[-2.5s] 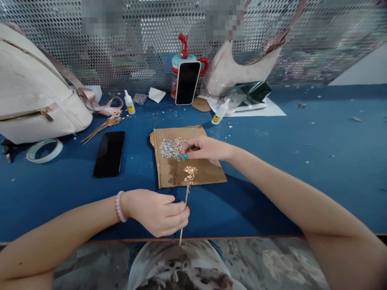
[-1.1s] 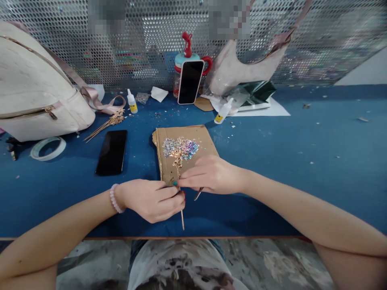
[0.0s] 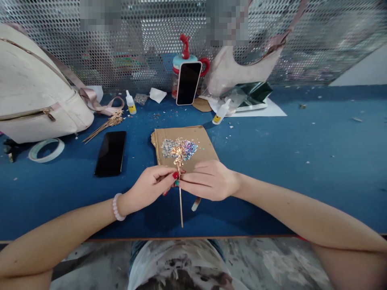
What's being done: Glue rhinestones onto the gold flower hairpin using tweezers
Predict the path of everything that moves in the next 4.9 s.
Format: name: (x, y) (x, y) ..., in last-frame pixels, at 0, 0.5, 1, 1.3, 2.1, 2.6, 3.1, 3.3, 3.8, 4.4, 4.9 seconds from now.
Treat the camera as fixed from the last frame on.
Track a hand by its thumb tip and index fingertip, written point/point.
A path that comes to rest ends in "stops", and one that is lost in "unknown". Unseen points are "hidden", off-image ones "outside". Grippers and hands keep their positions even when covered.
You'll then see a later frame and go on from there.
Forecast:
metal tweezers: (198, 201) (195, 201) (194, 202) (216, 198) (219, 161) (211, 167) (212, 173) (211, 173) (212, 173) (217, 169) (227, 142)
left hand: (177, 175)/(185, 176) (179, 175)/(183, 179) (179, 175)/(178, 180) (178, 176)/(176, 183) (177, 178)/(177, 184) (178, 179)/(177, 185) (179, 180)/(177, 188) stops
right hand: (185, 185)/(179, 183) (182, 186)/(177, 185) (182, 186)/(176, 186) (198, 188)/(182, 186) (204, 162)/(195, 162) (197, 165)/(194, 163) (197, 171)/(194, 173) (197, 171)/(194, 173) (197, 170)/(195, 174) (202, 167)/(198, 171) (212, 142)/(202, 138)

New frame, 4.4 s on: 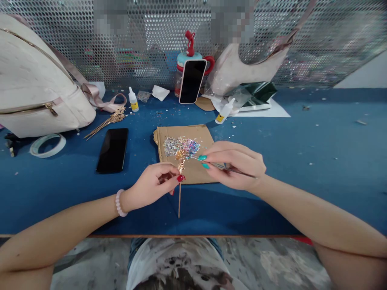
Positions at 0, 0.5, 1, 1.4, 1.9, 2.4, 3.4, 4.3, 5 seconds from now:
gold flower hairpin: (181, 173) (181, 175) (187, 184) (188, 186) (186, 184) (181, 175) (180, 176) (172, 172) (167, 172)
metal tweezers: (223, 167) (233, 140) (205, 159) (206, 157) (218, 137) (222, 129) (212, 132) (207, 132) (216, 160)
cardboard sheet with rhinestones: (190, 154) (190, 154) (190, 154) (190, 154) (190, 154) (190, 154) (190, 154) (191, 169) (191, 169)
left hand: (183, 178)/(180, 184) (184, 180)/(182, 186) (189, 190)/(188, 195) (189, 193)/(189, 197) (188, 190)/(187, 197) (181, 178)/(182, 185) (182, 184)/(184, 174) (173, 178)/(176, 173) (168, 180)/(178, 168)
right hand: (207, 165)/(203, 168) (218, 139)/(207, 136) (191, 173)/(193, 162) (188, 170)/(193, 161) (198, 147)/(208, 141) (214, 132)/(212, 131) (201, 137)/(197, 127) (210, 132)/(197, 136) (199, 160)/(193, 166)

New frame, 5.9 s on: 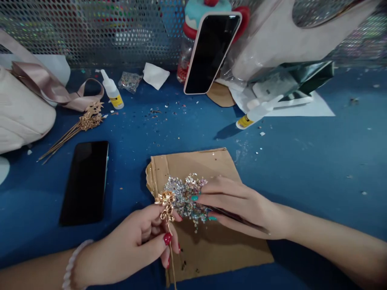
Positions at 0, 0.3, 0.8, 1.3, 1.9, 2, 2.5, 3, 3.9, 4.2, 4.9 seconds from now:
gold flower hairpin: (169, 226) (168, 229) (167, 228) (162, 221) (158, 222) (160, 223) (156, 225) stops
metal tweezers: (230, 215) (230, 218) (225, 207) (225, 208) (224, 209) (219, 205) (186, 198) (186, 200) stops
left hand: (170, 243)/(180, 226) (170, 243)/(179, 232) (170, 237)/(180, 227) (165, 226)/(173, 218) (161, 225)/(167, 221) (160, 228)/(165, 231) (159, 231)/(161, 231) (159, 231)/(161, 232) (160, 234)/(165, 231) stops
right hand: (214, 212)/(198, 207) (211, 221)/(206, 217) (209, 211)/(214, 208) (210, 212)/(209, 210) (206, 210)/(206, 211) (196, 208)/(197, 209) (174, 200)/(174, 201) (174, 202)/(174, 205) stops

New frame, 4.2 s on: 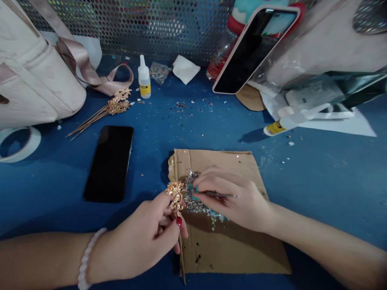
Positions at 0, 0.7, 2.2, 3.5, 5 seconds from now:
gold flower hairpin: (178, 214) (178, 213) (178, 214) (184, 223) (187, 222)
metal tweezers: (212, 193) (215, 194) (214, 192) (247, 214) (249, 222)
left hand: (180, 221)/(186, 219) (179, 221)/(185, 219) (180, 222)/(186, 220) (185, 233)/(200, 227) (189, 232)/(202, 224)
right hand: (196, 194)/(197, 197) (198, 193)/(199, 197) (198, 193)/(199, 196) (217, 210)/(217, 214) (214, 207)/(218, 215)

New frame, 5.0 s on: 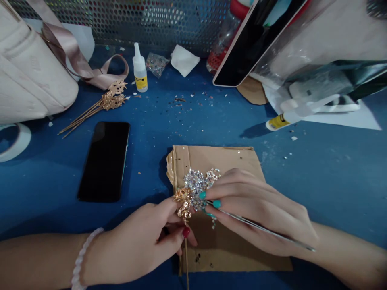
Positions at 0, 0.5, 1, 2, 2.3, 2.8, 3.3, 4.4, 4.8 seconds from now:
metal tweezers: (251, 223) (246, 223) (246, 224) (249, 225) (250, 227) (255, 230) (253, 229) (253, 227) (274, 220)
left hand: (187, 232)/(200, 223) (187, 233)/(198, 228) (188, 232)/(196, 233) (187, 231)/(193, 230) (187, 231)/(195, 233) (188, 230)/(197, 226) (188, 230)/(196, 227) (187, 230)/(200, 226) (185, 228)/(195, 228)
right hand: (214, 207)/(218, 216) (211, 208)/(215, 215) (213, 211)/(213, 217) (212, 211)/(216, 217) (212, 212)/(215, 218) (212, 214)/(216, 220) (212, 214)/(216, 218) (215, 213)/(218, 220) (227, 203)/(229, 215)

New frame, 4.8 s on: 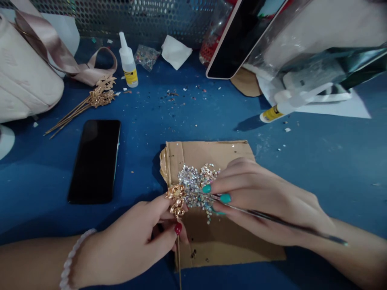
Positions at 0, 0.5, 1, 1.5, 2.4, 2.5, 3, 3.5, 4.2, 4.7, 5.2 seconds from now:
metal tweezers: (266, 216) (260, 204) (258, 205) (257, 201) (254, 189) (252, 191) (251, 194) (252, 195) (251, 197) (252, 197) (250, 186)
left hand: (179, 226)/(189, 226) (175, 221)/(184, 230) (173, 222)/(180, 232) (171, 222)/(180, 233) (173, 224)/(181, 236) (173, 225)/(182, 236) (173, 226)/(184, 235) (175, 226)/(187, 236) stops
right hand: (219, 200)/(222, 212) (233, 201)/(235, 206) (234, 201)/(235, 205) (231, 198)/(232, 200) (229, 190)/(232, 192) (228, 191)/(230, 195) (226, 193)/(228, 198) (226, 194)/(228, 198) (225, 196)/(226, 200) (227, 196)/(227, 201) (223, 183)/(224, 188)

